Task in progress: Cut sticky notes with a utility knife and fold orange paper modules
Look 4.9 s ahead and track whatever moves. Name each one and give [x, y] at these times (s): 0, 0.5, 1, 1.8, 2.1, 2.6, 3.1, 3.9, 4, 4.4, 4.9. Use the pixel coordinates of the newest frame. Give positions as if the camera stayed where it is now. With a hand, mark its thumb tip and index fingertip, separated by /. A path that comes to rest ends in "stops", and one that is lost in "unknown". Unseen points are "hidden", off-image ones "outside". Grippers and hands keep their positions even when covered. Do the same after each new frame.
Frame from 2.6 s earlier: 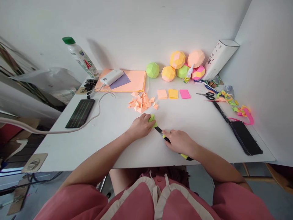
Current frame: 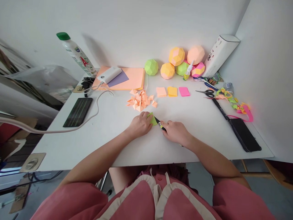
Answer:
black and yellow utility knife: [168, 132] [166, 129] [170, 131] [171, 130] [171, 129] [170, 129] [169, 130] [177, 129] [177, 129] [176, 131] [176, 137]
right hand: [164, 130]/[162, 122] [162, 127]/[160, 119] [165, 130]/[161, 121] [168, 131]/[162, 122] [168, 130]/[162, 122] [167, 130]/[162, 122] [166, 131]/[160, 122] [175, 133]/[166, 127] [175, 132]/[166, 127] [174, 133]/[165, 127] [170, 138]/[164, 129]

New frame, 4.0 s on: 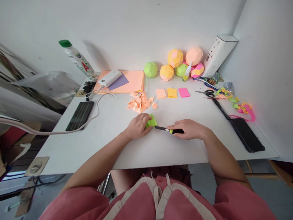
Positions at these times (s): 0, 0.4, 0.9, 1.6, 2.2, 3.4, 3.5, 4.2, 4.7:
black and yellow utility knife: [177, 131] [176, 132] [176, 138] [174, 138] [172, 135] [167, 129] [168, 130] [171, 130] [174, 129]
right hand: [176, 134]/[166, 129] [174, 134]/[165, 129] [170, 139]/[165, 130] [169, 137]/[165, 129] [167, 134]/[163, 125] [163, 128]/[161, 121] [163, 127]/[160, 121] [166, 129]/[162, 122] [170, 130]/[164, 123]

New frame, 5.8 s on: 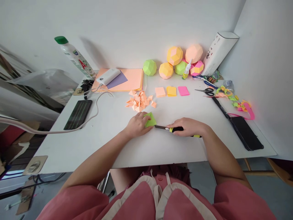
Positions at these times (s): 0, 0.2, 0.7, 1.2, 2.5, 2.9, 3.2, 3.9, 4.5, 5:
black and yellow utility knife: [178, 130] [177, 129] [176, 129] [176, 129] [176, 127] [177, 128] [176, 127] [184, 117] stops
green sticky notes: [150, 120] [150, 120] [150, 119] [149, 117] [149, 117] [150, 119] [149, 120] [148, 118] [154, 123] [155, 124]
left hand: [152, 126]/[149, 120] [152, 126]/[149, 120] [151, 125]/[149, 120] [148, 121]/[148, 122] [148, 120]/[147, 123] [147, 120]/[146, 123] [152, 124]/[148, 120] [148, 119]/[146, 111] [155, 127]/[154, 118] [154, 124]/[153, 124]
right hand: [175, 133]/[166, 128] [175, 133]/[165, 127] [174, 133]/[165, 127] [175, 133]/[165, 127] [173, 129]/[165, 123] [173, 131]/[165, 125] [172, 130]/[164, 123] [178, 116]/[177, 108] [161, 124]/[156, 123] [160, 125]/[159, 126]

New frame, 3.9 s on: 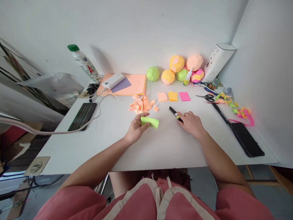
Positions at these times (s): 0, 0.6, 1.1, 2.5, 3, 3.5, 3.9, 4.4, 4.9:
green sticky notes: [150, 122] [156, 126] [157, 128] [155, 128] [147, 141] [158, 134] [156, 135] [158, 129] [155, 126]
left hand: [150, 123]/[148, 115] [156, 131]/[156, 122] [156, 128]/[155, 128] [144, 117]/[162, 121] [141, 116]/[160, 117] [135, 113]/[156, 113] [137, 114]/[158, 116] [157, 126]/[158, 127] [154, 124]/[152, 124]
right hand: [179, 121]/[178, 113] [162, 128]/[158, 127] [162, 129]/[160, 130] [160, 128]/[155, 128] [153, 141]/[145, 141] [160, 132]/[156, 129] [157, 133]/[153, 130] [159, 129]/[156, 124] [160, 128]/[159, 127]

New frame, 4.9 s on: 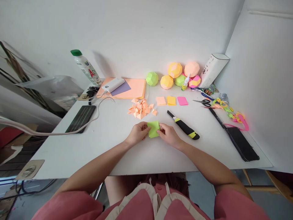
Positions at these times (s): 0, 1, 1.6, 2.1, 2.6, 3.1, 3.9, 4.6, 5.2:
left hand: [152, 128]/[150, 128] [156, 140]/[157, 132] [155, 139]/[157, 131] [155, 139]/[156, 133] [153, 134]/[154, 129] [154, 134]/[155, 129] [148, 128]/[152, 128] [148, 125]/[148, 126] [150, 130]/[152, 128]
right hand: [158, 132]/[157, 131] [158, 140]/[157, 130] [159, 139]/[158, 132] [159, 137]/[159, 133] [156, 133]/[157, 129] [157, 133]/[157, 129] [158, 134]/[157, 129] [158, 133]/[157, 129] [176, 123]/[177, 117]

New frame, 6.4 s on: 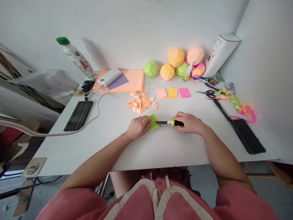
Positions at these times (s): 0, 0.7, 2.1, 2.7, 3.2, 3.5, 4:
black and yellow utility knife: [179, 123] [178, 123] [181, 125] [178, 130] [178, 132] [178, 133] [176, 136]
left hand: [150, 122]/[149, 124] [150, 124]/[149, 124] [152, 125]/[151, 124] [152, 125]/[151, 124] [154, 128]/[155, 124] [153, 127]/[155, 126] [153, 126]/[153, 126]
right hand: [180, 126]/[172, 123] [179, 125]/[172, 122] [184, 128]/[175, 127] [181, 132]/[173, 130] [179, 135]/[173, 132] [179, 136]/[174, 133] [174, 137]/[173, 135]

